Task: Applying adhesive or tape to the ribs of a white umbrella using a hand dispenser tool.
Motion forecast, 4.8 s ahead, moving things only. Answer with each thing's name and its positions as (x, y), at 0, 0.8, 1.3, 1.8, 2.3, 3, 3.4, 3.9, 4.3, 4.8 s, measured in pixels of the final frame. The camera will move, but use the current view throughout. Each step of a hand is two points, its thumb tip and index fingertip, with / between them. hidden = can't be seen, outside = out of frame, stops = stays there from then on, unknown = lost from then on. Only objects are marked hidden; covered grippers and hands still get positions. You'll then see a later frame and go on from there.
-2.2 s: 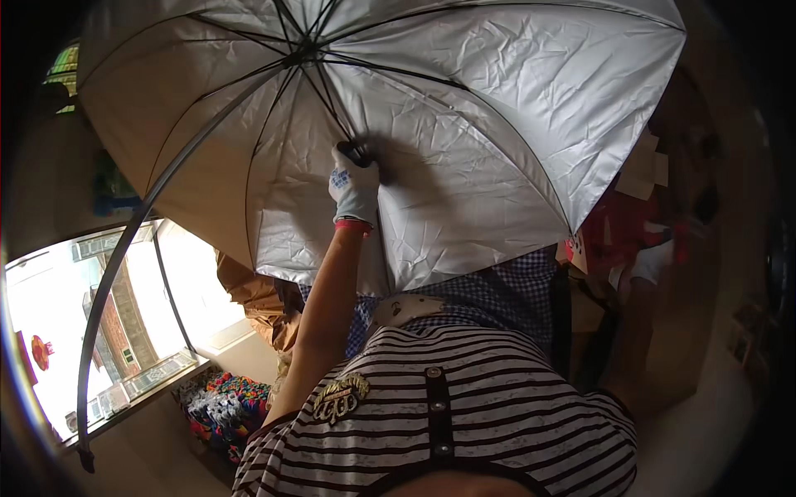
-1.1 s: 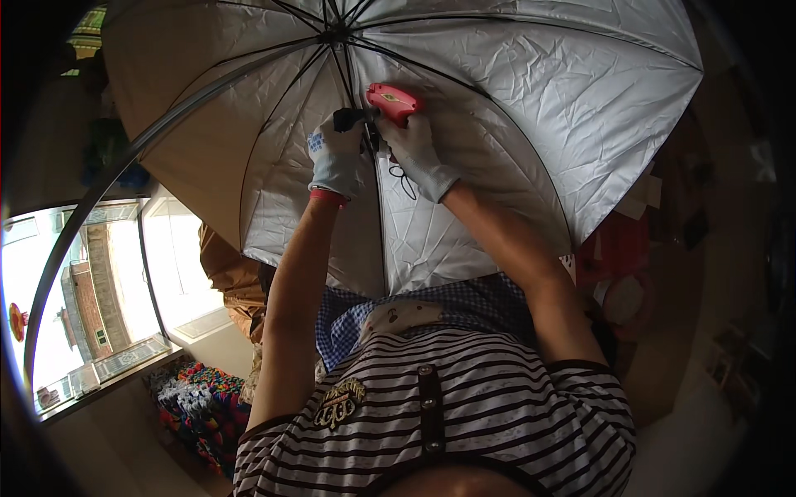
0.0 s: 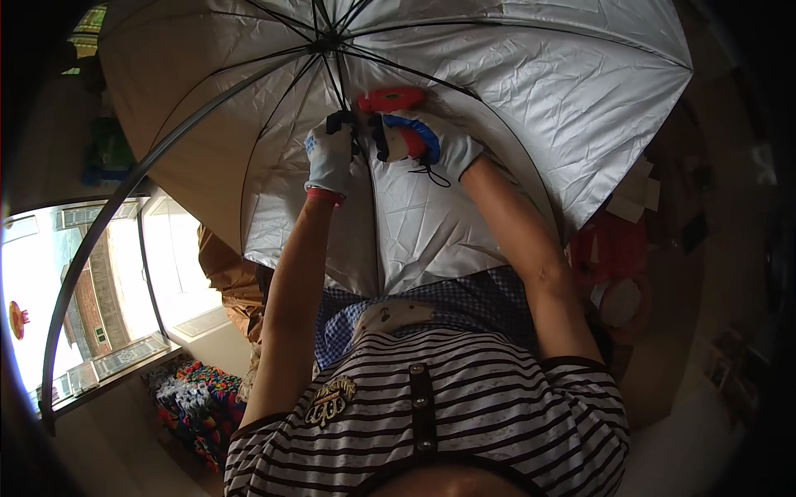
open silver-white umbrella: (367, 112) (362, 115) (378, 100) (386, 99) (383, 109) (386, 117) (382, 120) (385, 122) (379, 122) (384, 118)
red tagging gun dispenser: (392, 103) (383, 103) (407, 116) (435, 112) (414, 123) (390, 122) (398, 116) (405, 115) (396, 113) (392, 115)
left hand: (348, 120)/(353, 120) (349, 122)/(354, 119) (343, 113)/(336, 107) (348, 114)/(316, 98) (376, 162)/(357, 150) (367, 135)/(363, 134) (362, 134)/(361, 136) (359, 136)/(362, 137) (363, 139)/(362, 133) (368, 134)/(362, 130)
right hand: (391, 109)/(375, 117) (372, 110)/(364, 112) (393, 125)/(379, 136) (419, 130)/(419, 119) (411, 133)/(410, 126) (376, 137)/(376, 137) (394, 125)/(388, 124) (399, 125)/(382, 126) (379, 154)/(372, 134) (378, 120)/(377, 123)

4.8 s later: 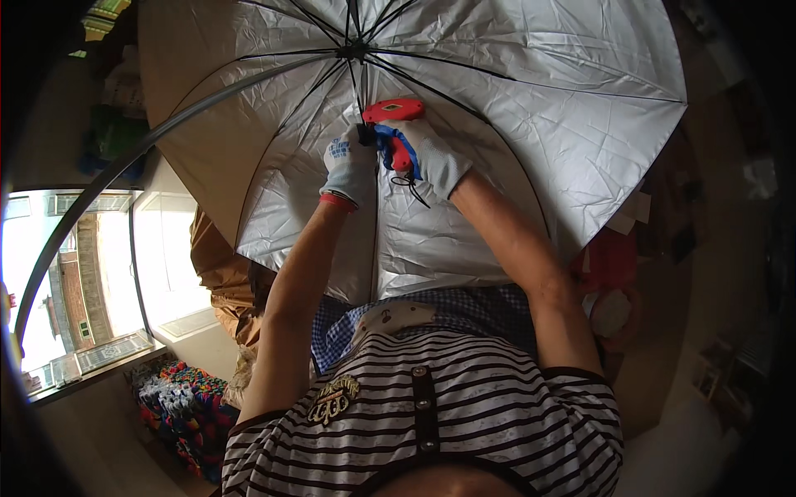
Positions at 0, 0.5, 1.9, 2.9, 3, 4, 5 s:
open silver-white umbrella: (386, 118) (410, 111) (389, 105) (391, 107) (385, 106) (374, 85) (396, 107)
red tagging gun dispenser: (393, 114) (435, 150) (402, 105) (413, 98) (407, 97) (379, 112) (417, 104)
left hand: (369, 133)/(363, 129) (322, 107)/(310, 94) (374, 118)/(368, 114) (368, 115)/(370, 114) (366, 117)/(369, 117) (296, 88)/(285, 76) (378, 144)/(368, 131)
right hand: (380, 119)/(378, 122) (428, 170)/(420, 156) (392, 122)/(393, 119) (406, 109)/(390, 106) (403, 110)/(388, 108) (376, 129)/(363, 125) (404, 121)/(403, 123)

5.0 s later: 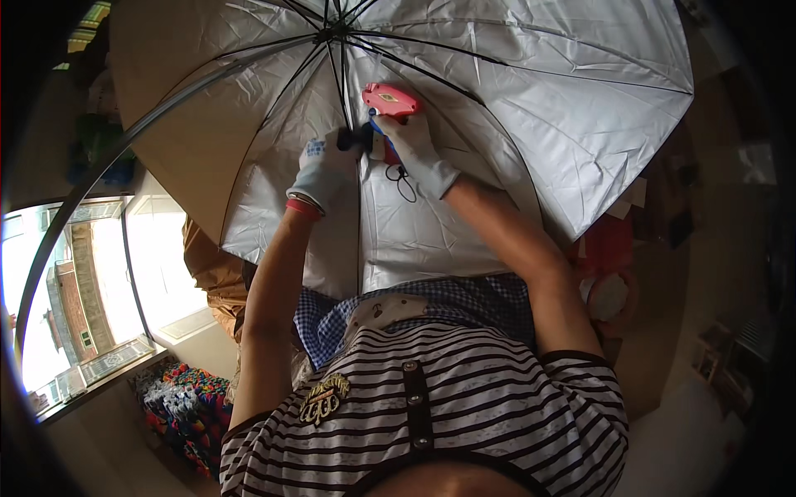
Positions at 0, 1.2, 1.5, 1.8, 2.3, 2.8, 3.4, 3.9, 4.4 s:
open silver-white umbrella: (373, 106) (372, 107) (368, 107) (363, 110) (365, 110) (355, 76) (369, 97) (367, 102) (370, 104)
red tagging gun dispenser: (392, 102) (385, 107) (384, 105) (380, 109) (375, 103) (347, 101) (453, 87) (391, 99) (380, 108)
left hand: (355, 145)/(345, 132) (341, 121)/(343, 123) (342, 123)/(344, 122) (342, 122)/(344, 119) (352, 125)/(350, 119) (279, 86)/(269, 74) (381, 148)/(359, 130) (357, 132)/(347, 123) (348, 121)/(346, 115)
right hand: (379, 121)/(378, 123) (379, 115)/(364, 115) (376, 114)/(361, 118) (373, 115)/(362, 120) (364, 104)/(353, 112) (342, 110)/(332, 113) (426, 96)/(430, 87) (380, 110)/(381, 115) (369, 119)/(368, 126)

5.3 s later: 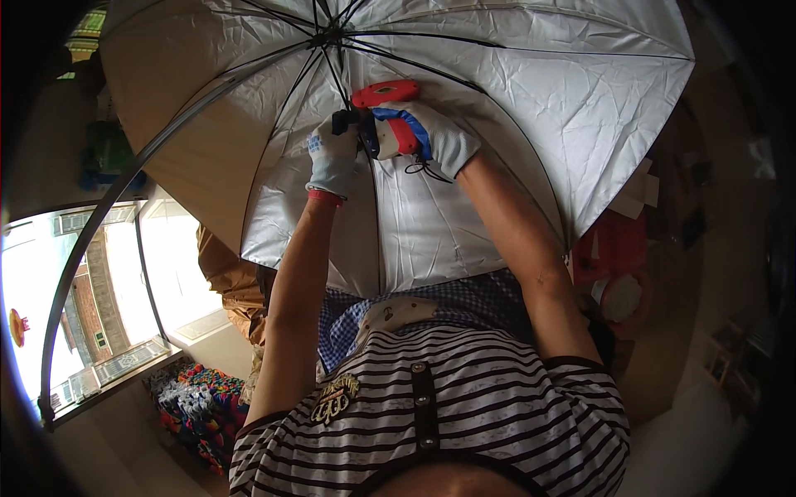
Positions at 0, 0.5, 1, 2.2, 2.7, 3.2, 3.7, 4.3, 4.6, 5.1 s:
open silver-white umbrella: (369, 107) (383, 87) (370, 71) (370, 99) (371, 101) (367, 102) (365, 103) (366, 85) (359, 91) (374, 100)
red tagging gun dispenser: (386, 96) (374, 90) (382, 110) (382, 95) (385, 97) (388, 90) (387, 91) (389, 93) (360, 123) (442, 92)
left hand: (354, 121)/(356, 119) (340, 107)/(331, 100) (286, 78)/(271, 64) (352, 117)/(352, 112) (349, 115)/(348, 113) (349, 114)/(349, 115) (348, 114)/(351, 114) (325, 100)/(320, 95) (268, 91)/(253, 78) (362, 147)/(353, 135)
right hand: (376, 105)/(368, 110) (368, 98)/(353, 98) (375, 130)/(360, 124) (371, 111)/(371, 114) (377, 105)/(375, 105) (388, 100)/(375, 109) (385, 102)/(373, 108) (377, 97)/(360, 106) (358, 141)/(351, 128) (417, 109)/(419, 90)

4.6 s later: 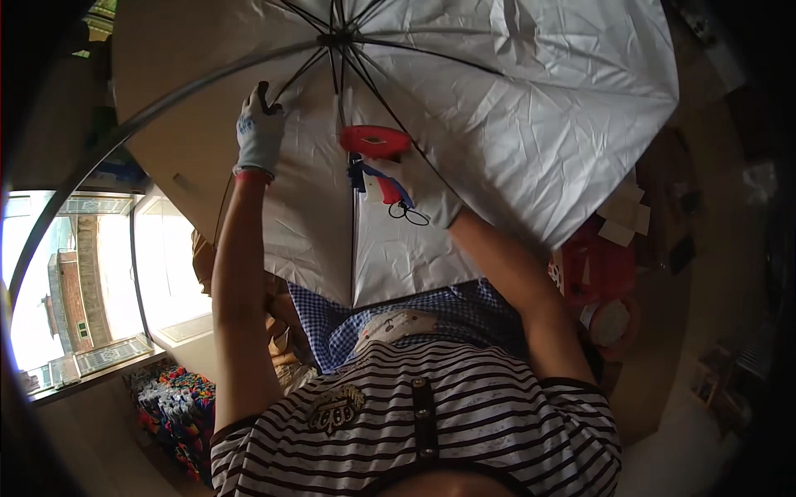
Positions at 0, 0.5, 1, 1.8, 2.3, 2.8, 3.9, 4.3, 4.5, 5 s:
open silver-white umbrella: (373, 112) (386, 122) (383, 126) (384, 126) (383, 128) (382, 127) (369, 103) (388, 124) (392, 123) (387, 128)
red tagging gun dispenser: (374, 143) (454, 120) (396, 124) (392, 135) (392, 134) (399, 127) (372, 143) (447, 132) (465, 129) (406, 133)
left hand: (285, 102)/(272, 86) (371, 166)/(362, 154) (360, 144)/(357, 144) (359, 140)/(359, 136) (358, 140)/(359, 138) (355, 140)/(354, 140) (291, 105)/(281, 89) (385, 170)/(367, 147) (384, 169)/(366, 148) (364, 149)/(365, 144)
right hand: (371, 160)/(364, 147) (430, 135)/(433, 116) (382, 136)/(382, 141) (379, 144)/(377, 148) (381, 145)/(378, 144) (395, 137)/(376, 134) (369, 154)/(361, 144) (434, 139)/(435, 127) (442, 136)/(445, 122) (391, 146)/(390, 146)

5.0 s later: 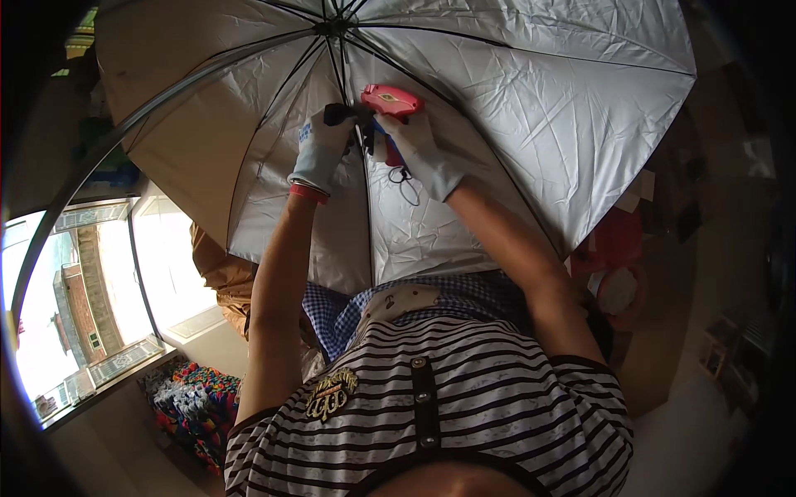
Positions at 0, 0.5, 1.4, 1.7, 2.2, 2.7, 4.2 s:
open silver-white umbrella: (373, 99) (367, 102) (368, 104) (370, 102) (370, 102) (365, 98) (395, 107)
red tagging gun dispenser: (392, 102) (373, 109) (385, 98) (385, 96) (384, 96) (373, 94) (612, 253)
left hand: (351, 123)/(351, 118) (346, 116)/(344, 114) (341, 116)/(342, 114) (343, 114)/(347, 111) (343, 113)/(345, 106) (351, 113)/(350, 111) (365, 151)/(357, 145)
right hand: (377, 116)/(377, 117) (364, 118)/(366, 130) (385, 106)/(366, 110) (387, 104)/(367, 107) (364, 111)/(356, 118) (358, 92)/(344, 105) (611, 259)/(622, 251)

